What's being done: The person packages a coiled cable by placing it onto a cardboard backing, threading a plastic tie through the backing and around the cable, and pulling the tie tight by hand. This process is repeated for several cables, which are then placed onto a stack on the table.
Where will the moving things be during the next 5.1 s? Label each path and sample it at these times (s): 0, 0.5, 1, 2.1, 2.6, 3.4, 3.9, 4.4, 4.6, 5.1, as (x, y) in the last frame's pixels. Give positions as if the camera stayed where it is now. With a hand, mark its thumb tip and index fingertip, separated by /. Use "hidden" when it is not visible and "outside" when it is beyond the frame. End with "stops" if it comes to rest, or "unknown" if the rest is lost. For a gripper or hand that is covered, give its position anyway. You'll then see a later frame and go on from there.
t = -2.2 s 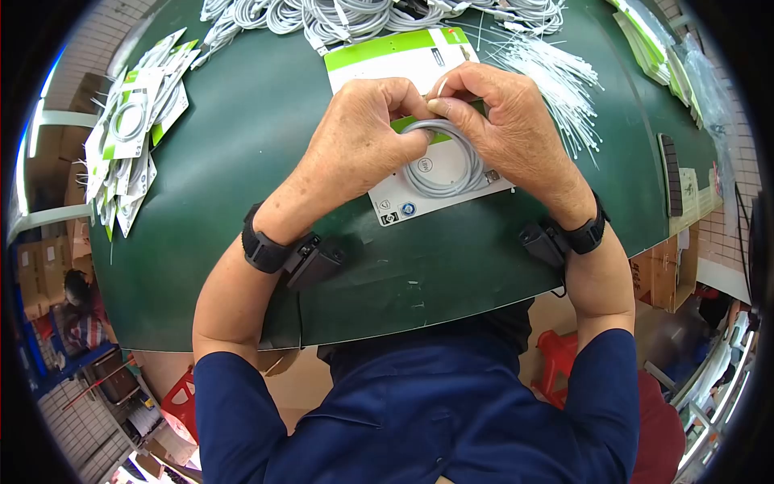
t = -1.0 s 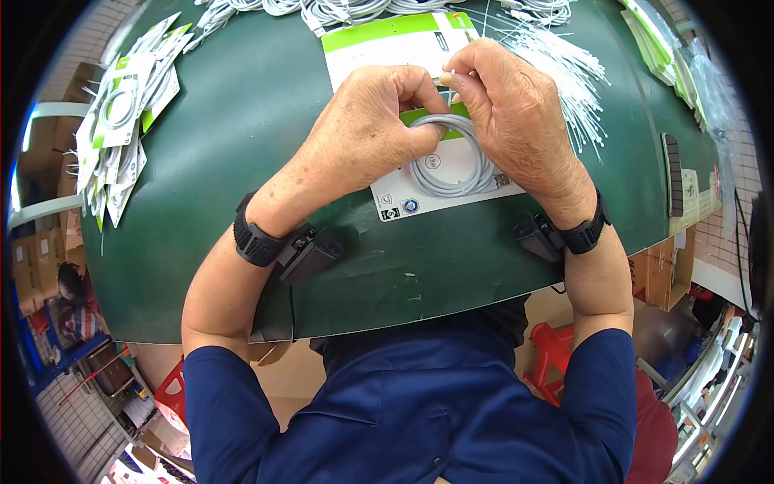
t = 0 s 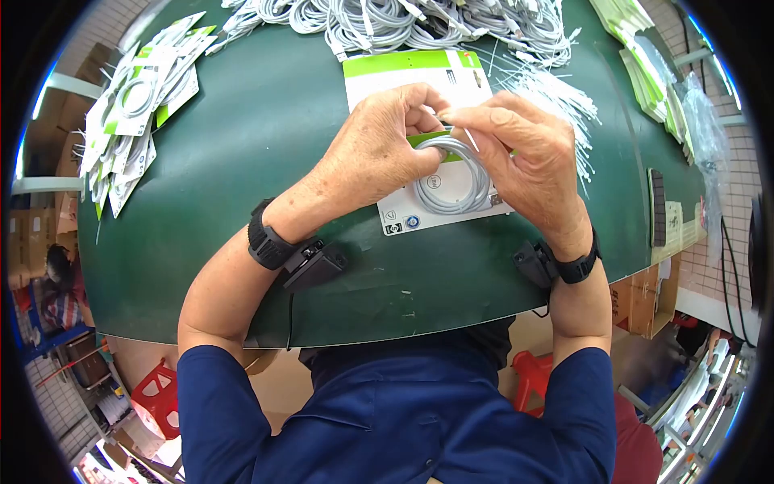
green and white backing card: (445, 181) (443, 171) (442, 170) (439, 164) (438, 164) (468, 162) (496, 181) (484, 180) (484, 180) (481, 195)
coiled white cable: (449, 175) (446, 165) (447, 164) (443, 158) (439, 159) (454, 164) (463, 186) (457, 185) (458, 184) (457, 198)
white plastic zip tie: (467, 133) (454, 145) (458, 140) (457, 138) (450, 132) (456, 136) (466, 180) (461, 175) (460, 174) (467, 131)
left hand: (437, 145)/(442, 136) (429, 141)/(442, 128) (426, 138)/(440, 128) (416, 129)/(438, 118) (417, 128)/(437, 117) (418, 137)/(445, 120) (436, 163)/(471, 156) (431, 164)/(463, 154) (430, 162)/(461, 152) (446, 184)/(486, 162)
right hand: (463, 130)/(450, 113) (473, 160)/(450, 145) (466, 152)/(458, 142) (462, 140)/(484, 141) (459, 149)/(468, 150) (542, 69)/(534, 69) (478, 129)/(463, 141) (462, 126)/(465, 147) (458, 126)/(465, 146) (465, 105)/(463, 121)

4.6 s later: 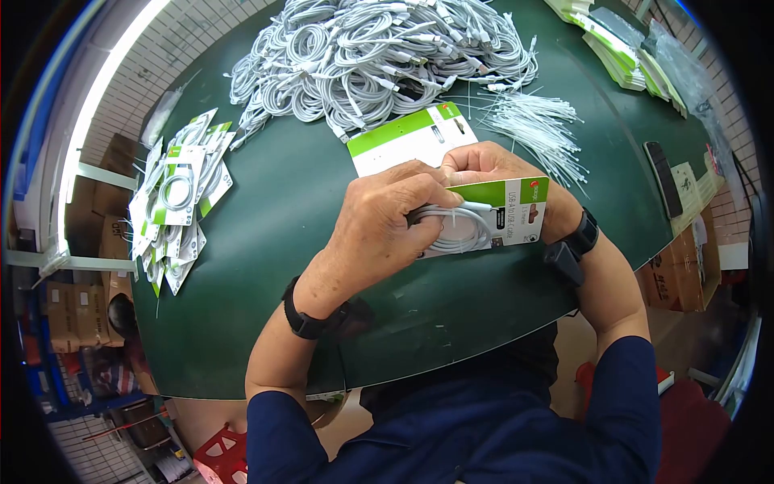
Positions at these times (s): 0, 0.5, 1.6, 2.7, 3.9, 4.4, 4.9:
green and white backing card: (472, 218) (473, 231) (427, 160) (428, 176) (416, 135) (431, 151) (423, 163)
coiled white cable: (451, 227) (454, 239) (416, 178) (433, 179) (422, 162) (430, 175) (426, 186)
white plastic zip tie: (455, 218) (453, 180) hidden hidden hidden hidden hidden
left hand: (426, 215)/(447, 201) (444, 229)/(469, 203) (396, 170)/(394, 126) (424, 169)/(422, 147) (396, 144)/(400, 116) (421, 161)/(430, 128) (434, 164)/(431, 147)
right hand: (442, 180)/(454, 193) (445, 159)/(449, 171) (490, 114)/(497, 103) (455, 161)/(434, 146) (483, 127)/(493, 93) (462, 144)/(435, 130) (450, 149)/(421, 145)

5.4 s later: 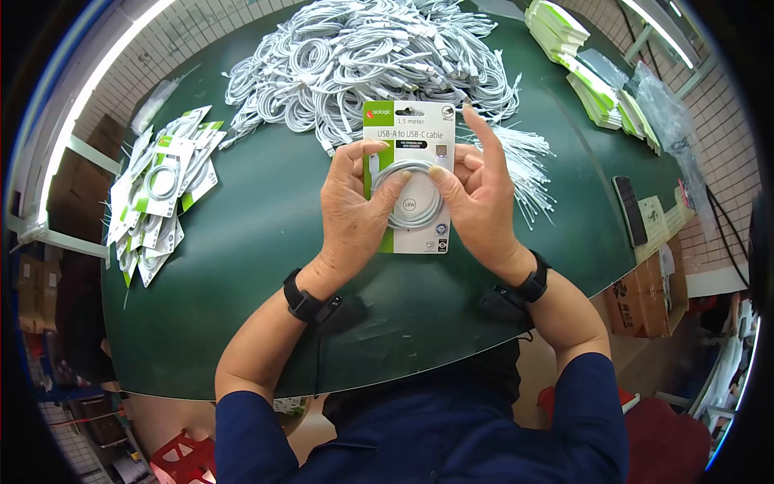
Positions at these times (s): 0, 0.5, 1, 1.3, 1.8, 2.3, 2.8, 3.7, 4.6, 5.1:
green and white backing card: (409, 177) (414, 181) (424, 182) (417, 179) (415, 182) (412, 176) (410, 165) (395, 154) (415, 216) (410, 162)
coiled white cable: (410, 195) (411, 204) (420, 200) (412, 197) (408, 200) (407, 196) (405, 188) (392, 176) (409, 228) (421, 165)
left hand: (405, 175)/(384, 144) (402, 176)/(396, 164) (420, 191)/(414, 165) (404, 183)/(405, 159) (402, 178)/(402, 163) (406, 172)/(400, 159) (401, 167)/(397, 155) (382, 153)/(375, 143) (417, 213)/(421, 154) (396, 158)/(335, 85)
right hand: (435, 168)/(455, 115) (426, 177)/(425, 170) (435, 170)/(436, 163) (428, 171)/(431, 163) (423, 181)/(424, 165) (418, 176)/(422, 170) (417, 171)/(434, 162) (407, 165)/(414, 155) (439, 200)/(427, 136) (436, 183)/(438, 129)

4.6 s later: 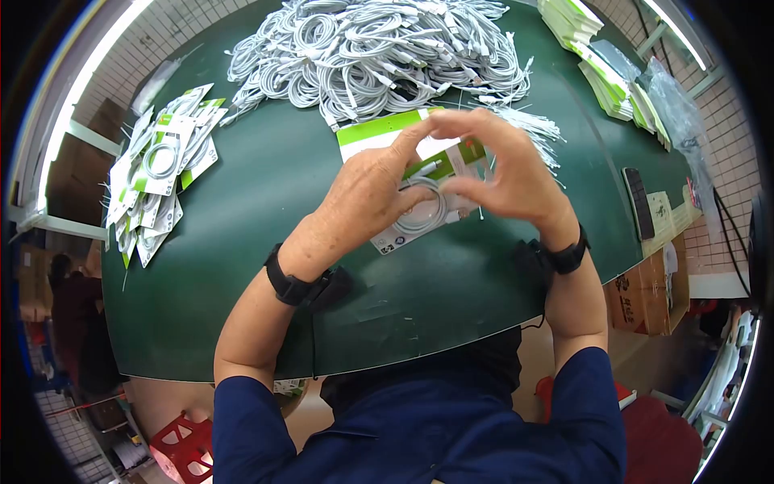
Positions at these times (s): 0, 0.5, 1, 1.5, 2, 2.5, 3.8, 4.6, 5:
green and white backing card: (421, 194) (418, 136) (411, 142) (417, 162) (418, 171) (418, 164) (326, 78) (371, 101) (386, 116)
coiled white cable: (415, 206) (429, 140) (416, 143) (421, 162) (420, 173) (420, 165) (346, 90) hidden hidden
white plastic zip tie: hidden hidden hidden hidden hidden hidden (483, 180) (461, 166) (481, 144)
left hand: (424, 191)/(429, 130) (402, 133)/(341, 54) (395, 138)/(391, 125) (412, 150)/(389, 134) (418, 158)/(401, 140) (411, 154)/(397, 138) (324, 93)/(312, 75) (364, 118)/(364, 89) (369, 134)/(382, 101)
right hand: (447, 178)/(436, 110) (445, 159)/(448, 105) (430, 164)/(438, 130) (437, 154)/(443, 132) (435, 154)/(440, 141) (436, 151)/(440, 124) (492, 172)/(485, 159) (472, 167)/(475, 161) (494, 146)/(494, 145)

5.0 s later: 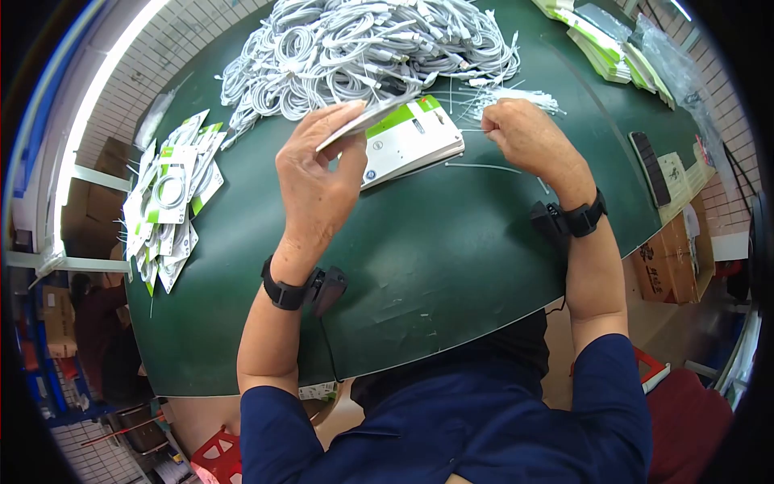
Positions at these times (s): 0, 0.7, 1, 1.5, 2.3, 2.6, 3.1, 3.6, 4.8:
green and white backing card: (369, 119) (364, 119) (364, 122) (377, 129) (374, 131) (374, 129) (376, 131) (396, 170) (410, 183)
white plastic zip tie: hidden (389, 61) (387, 69) (358, 79) (363, 79) (367, 79) (374, 87) (368, 114) hidden
white plastic zip tie: (476, 129) (476, 109) (453, 94) (474, 163) (460, 169) (443, 177) (452, 176) (482, 164) (404, 167)
left hand: (356, 139)/(362, 104) (382, 151)/(381, 132) (379, 152)/(373, 138) (402, 169)/(378, 155) (402, 170)/(384, 156) (398, 170)/(385, 155) (395, 178)/(395, 163) (416, 196)/(421, 189) (371, 138)/(376, 154)
right hand: (491, 129)/(491, 128) (471, 102)/(466, 96) (459, 105)/(457, 98) (445, 170)/(462, 151) (431, 177)/(446, 159) (429, 175)/(431, 165) (429, 169)/(428, 161) (452, 185)/(451, 174) (425, 174)/(411, 166)

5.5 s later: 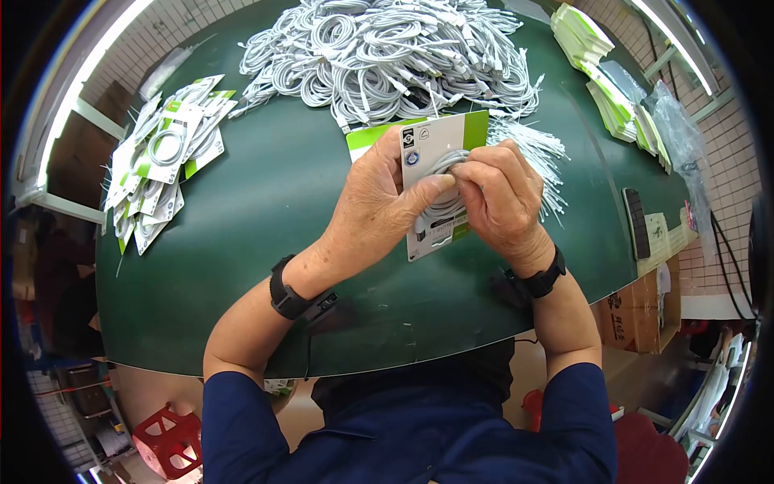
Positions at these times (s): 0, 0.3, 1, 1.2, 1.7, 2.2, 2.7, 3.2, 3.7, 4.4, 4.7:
white plastic zip tie: (450, 173) (445, 174) (441, 179) (440, 180) (444, 210) (469, 175) (465, 153) (454, 172) (452, 168) (452, 172) (450, 175)
left hand: (445, 175)/(434, 148) (439, 167)/(424, 141) (429, 153)/(416, 129) (428, 152)/(415, 128) (425, 159)/(415, 137) (438, 170)/(428, 146) (438, 181)/(431, 150) (440, 172)/(429, 150) (440, 174)/(426, 156) (440, 180)/(425, 159) (441, 182)/(430, 157)
right hand: (455, 173)/(462, 169) (454, 183)/(460, 177) (440, 216)/(459, 212) (441, 220)/(459, 217) (437, 201)/(440, 196) (452, 179)/(468, 177) (464, 170)/(458, 153) (460, 198)/(454, 184) (463, 188)/(456, 175) (460, 177)/(458, 168) (459, 175)/(456, 164)

